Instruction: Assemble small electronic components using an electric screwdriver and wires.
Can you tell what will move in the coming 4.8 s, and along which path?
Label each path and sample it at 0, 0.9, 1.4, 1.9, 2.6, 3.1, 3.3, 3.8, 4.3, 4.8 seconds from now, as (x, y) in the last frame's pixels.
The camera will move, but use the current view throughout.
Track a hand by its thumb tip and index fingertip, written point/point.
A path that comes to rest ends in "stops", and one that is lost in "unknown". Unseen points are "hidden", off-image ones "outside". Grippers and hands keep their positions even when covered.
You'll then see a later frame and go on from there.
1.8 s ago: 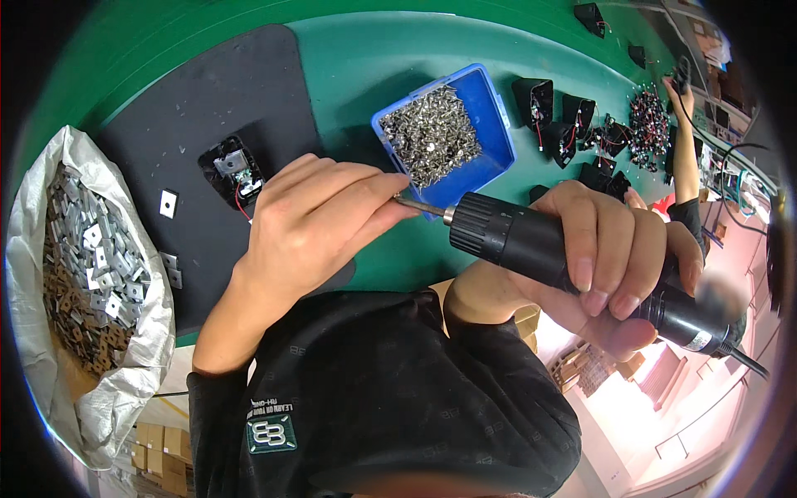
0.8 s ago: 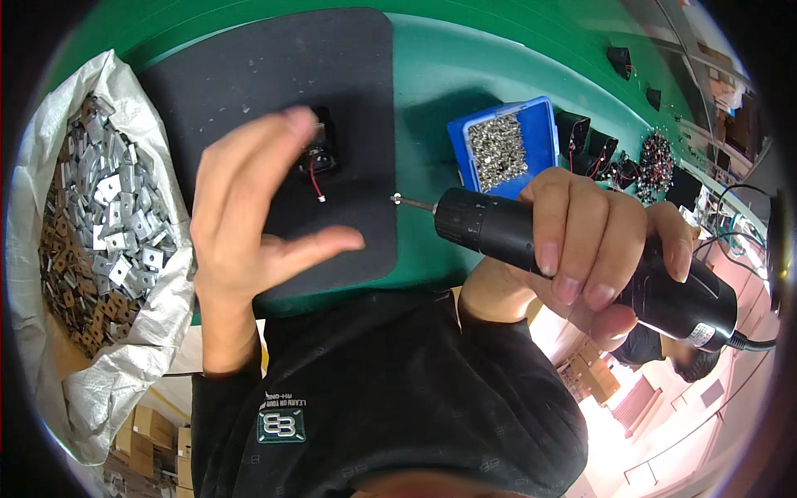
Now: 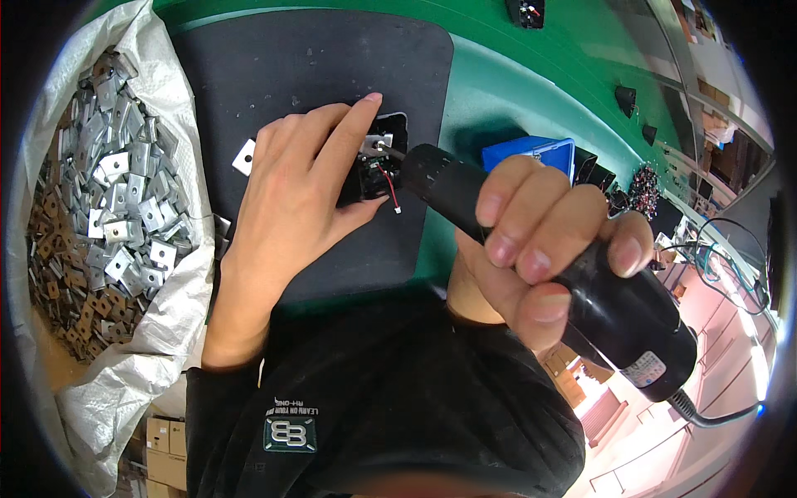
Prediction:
black electric screwdriver: (548, 255) (588, 319) (605, 262) (617, 260) (608, 254) (607, 291) (605, 296) (611, 304) (608, 314) (605, 309)
black housing with red wire: (377, 158) (373, 147) outside outside outside hidden hidden hidden hidden hidden
black housing with red wire: hidden hidden outside outside (364, 132) (364, 132) (364, 132) (356, 131) (355, 128) (377, 127)
square metal plate with hole: (245, 157) (245, 157) hidden hidden hidden (286, 179) (299, 167) (360, 124) (364, 121) (385, 129)
left hand: (360, 197)/(380, 101) (367, 175)/(379, 102) outside outside (313, 195)/(274, 93) (280, 190)/(280, 166) (295, 178)/(286, 169) (338, 133)/(331, 120) (342, 130)/(351, 75) (436, 250)/(427, 195)
right hand: (545, 339)/(647, 262) (571, 370)/(664, 332) (606, 255)/(640, 237) (626, 260)/(656, 239) (621, 257)/(654, 237) (628, 328)/(677, 292) (628, 330)/(675, 291) (626, 349)/(668, 325) (622, 372)/(667, 342) (632, 380)/(678, 336)

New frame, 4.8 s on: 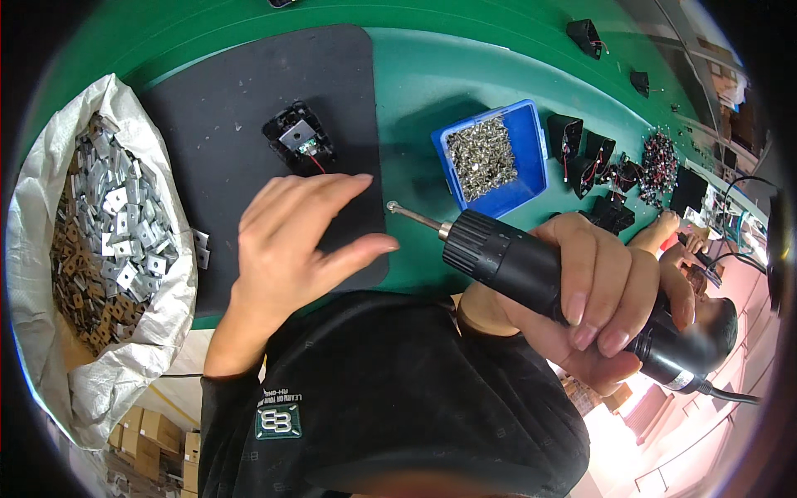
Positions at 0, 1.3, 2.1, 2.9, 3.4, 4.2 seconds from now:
black electric screwdriver: (573, 293) (556, 272) (443, 199) (421, 205) (437, 202) (478, 268)
black housing with red wire: (299, 139) (299, 139) (321, 158) (322, 154) (318, 154) (311, 152)
square metal plate with hole: (296, 136) (296, 136) (324, 148) (327, 145) (323, 146) (316, 149)
left hand: (383, 242)/(357, 188) (368, 235)/(339, 147) (333, 194)/(329, 113) (335, 196)/(331, 113) unknown
right hand: (617, 392)/(688, 326) (595, 381)/(667, 314) (464, 298)/(555, 178) (429, 304)/(527, 177) (451, 303)/(551, 177) (517, 410)/(616, 348)

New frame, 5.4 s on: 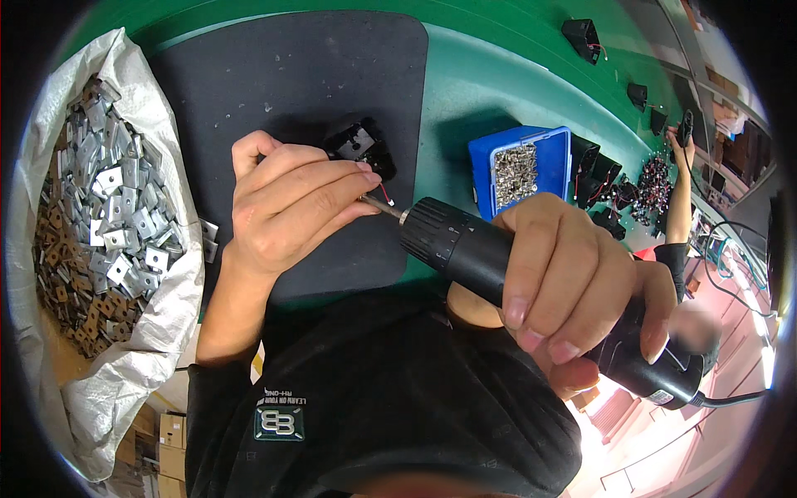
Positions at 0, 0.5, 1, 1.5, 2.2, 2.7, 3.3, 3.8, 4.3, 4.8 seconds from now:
black electric screwdriver: (550, 293) (538, 255) (528, 256) (510, 275) (485, 289) (607, 326) (632, 251) (627, 263) (607, 243) (604, 242)
black housing with red wire: (361, 149) (361, 149) (356, 160) (362, 157) (360, 160) (369, 120) outside stops
black housing with red wire: hidden hidden hidden hidden hidden outside outside (301, 13) (353, 136) (353, 136)
square metal plate with hole: (356, 144) (356, 144) (359, 147) (361, 148) (365, 147) (366, 105) outside stops
left hand: (369, 213)/(364, 173) (348, 212)/(347, 91) (352, 199)/(355, 114) (353, 193)/(364, 116) (348, 196)/(367, 121) (365, 151)/(373, 72) outside (306, 31)/outside (323, 249)/(293, 166) (333, 279)/(331, 230)
right hand: (570, 401)/(651, 360) (535, 350)/(631, 282) (507, 338)/(614, 276) (456, 330)/(549, 315) (436, 354)/(472, 347) (591, 423)/(679, 410) (618, 232)/(659, 206) (629, 276)/(670, 242) (627, 264)/(658, 230) (623, 267)/(656, 233)

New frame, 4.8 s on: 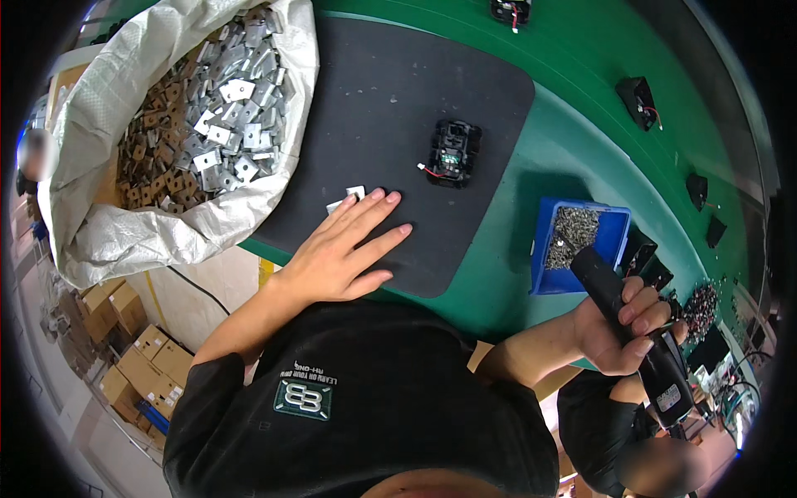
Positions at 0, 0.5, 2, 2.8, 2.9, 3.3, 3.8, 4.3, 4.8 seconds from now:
black electric screwdriver: (631, 326) (632, 338) (626, 347) (628, 352) (628, 353) (622, 385) (621, 390) (614, 394) (612, 365)
black housing with red wire: (453, 153) (453, 153) (444, 151) (437, 167) (442, 167) (461, 167) stops
square metal plate with hole: (335, 208) (340, 218) (448, 141) (444, 156) (446, 158) (462, 161) stops
square metal plate with hole: (356, 193) (374, 206) stops
left hand: (380, 270)/(399, 226) (348, 230)/(339, 206) (443, 142)/(458, 119) (439, 162)/(459, 131) (446, 169)/(470, 131) (527, 273)/(567, 249) (526, 266)/(563, 258) (516, 268)/(556, 259) (451, 270)/(492, 179)
right hand: (641, 355)/(682, 331) (645, 368)/(689, 339) (633, 396)/(687, 367) (628, 404)/(689, 377) (628, 407)/(689, 384) (615, 448)/(670, 434) (619, 456)/(665, 444) (611, 465)/(665, 451) (608, 445)/(666, 424)

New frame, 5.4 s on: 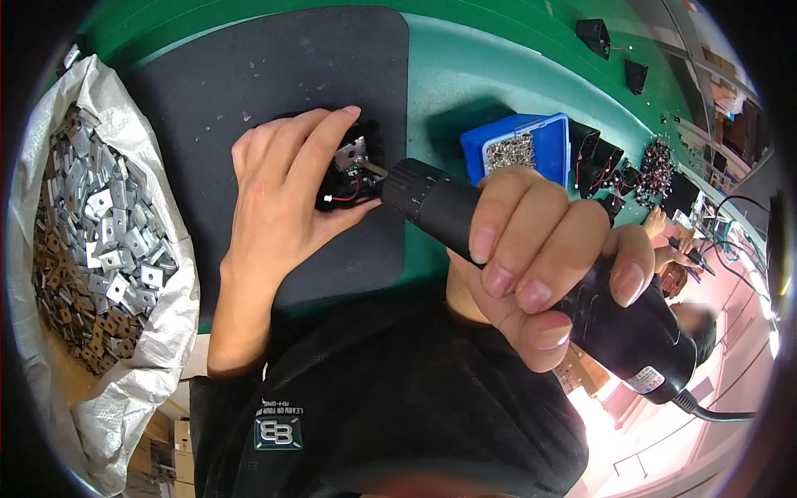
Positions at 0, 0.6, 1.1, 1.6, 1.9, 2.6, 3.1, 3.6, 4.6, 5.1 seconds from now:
black electric screwdriver: (542, 268) (520, 271) (514, 299) (641, 319) (635, 289) (634, 278) (621, 263) (614, 251) (612, 273) (610, 286)
black housing with red wire: (350, 168) (354, 164) (354, 159) (362, 90) outside stops
black housing with red wire: hidden hidden hidden outside outside (419, 45) (313, 158) (313, 158) (323, 160) (336, 165)
square metal plate with hole: (351, 153) (356, 150) (358, 142) (359, 80) outside outside outside hidden hidden hidden
square metal plate with hole: (293, 238) (293, 238) (293, 238) (293, 238) (293, 238) (293, 238) (293, 238) (275, 238) (331, 160) (337, 158)
left hand: (353, 198)/(357, 113) (354, 196)/(362, 116) (355, 186)/(362, 112) (371, 121)/(356, 29) outside (426, 66)/outside (292, 222)/(324, 123) (261, 251)/(255, 232) (323, 169)/(311, 160) (331, 161)/(325, 137)
right hand: (546, 360)/(644, 293) (497, 337)/(579, 299) (458, 328)/(535, 321) (646, 375)/(718, 331) (637, 282)/(678, 255) (632, 293)/(668, 260) (624, 274)/(665, 235) (630, 281)/(667, 244) (630, 304)/(669, 270) (628, 336)/(668, 312)

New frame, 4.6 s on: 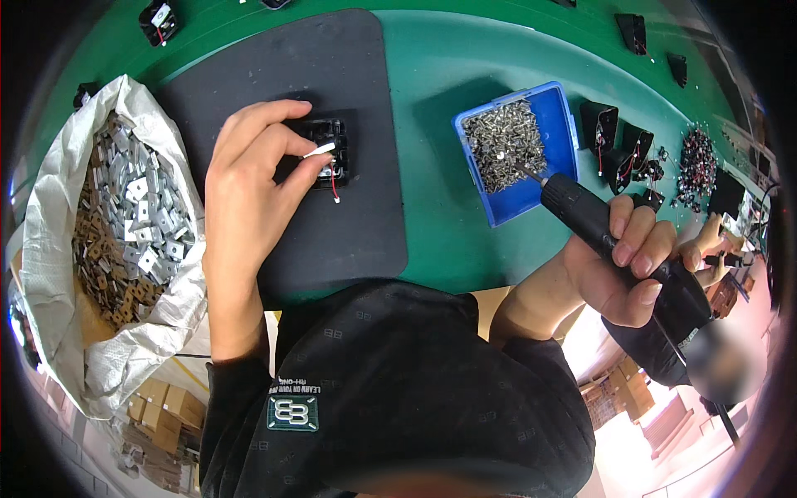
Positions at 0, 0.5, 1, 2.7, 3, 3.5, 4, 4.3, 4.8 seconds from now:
black electric screwdriver: (629, 264) (625, 278) (606, 316) (582, 310) (579, 304) (562, 285) (486, 260) (468, 246) (455, 267)
black housing with red wire: (321, 152) (331, 155) (338, 177) (338, 177) (338, 177) (338, 177) (345, 193) (346, 189) (352, 188)
square metal plate with hole: (320, 149) (328, 148) (338, 171) (338, 171) (338, 171) (338, 171) (348, 178) (350, 176) (356, 175)
left hand: (316, 159)/(301, 150) (325, 152)/(315, 130) (343, 200)/(335, 142) (404, 267)/(414, 225) (398, 257)/(406, 215) (358, 255)/(320, 152) (347, 219)/(344, 147) (348, 218)/(348, 146) (350, 219)/(351, 147)
right hand: (651, 303)/(700, 259) (646, 345)/(698, 314) (626, 406)/(680, 378) (611, 402)/(672, 371) (606, 401)/(667, 364) (577, 383)/(650, 336) (471, 348)/(556, 299) (455, 333)/(535, 281) (423, 332)/(475, 314)

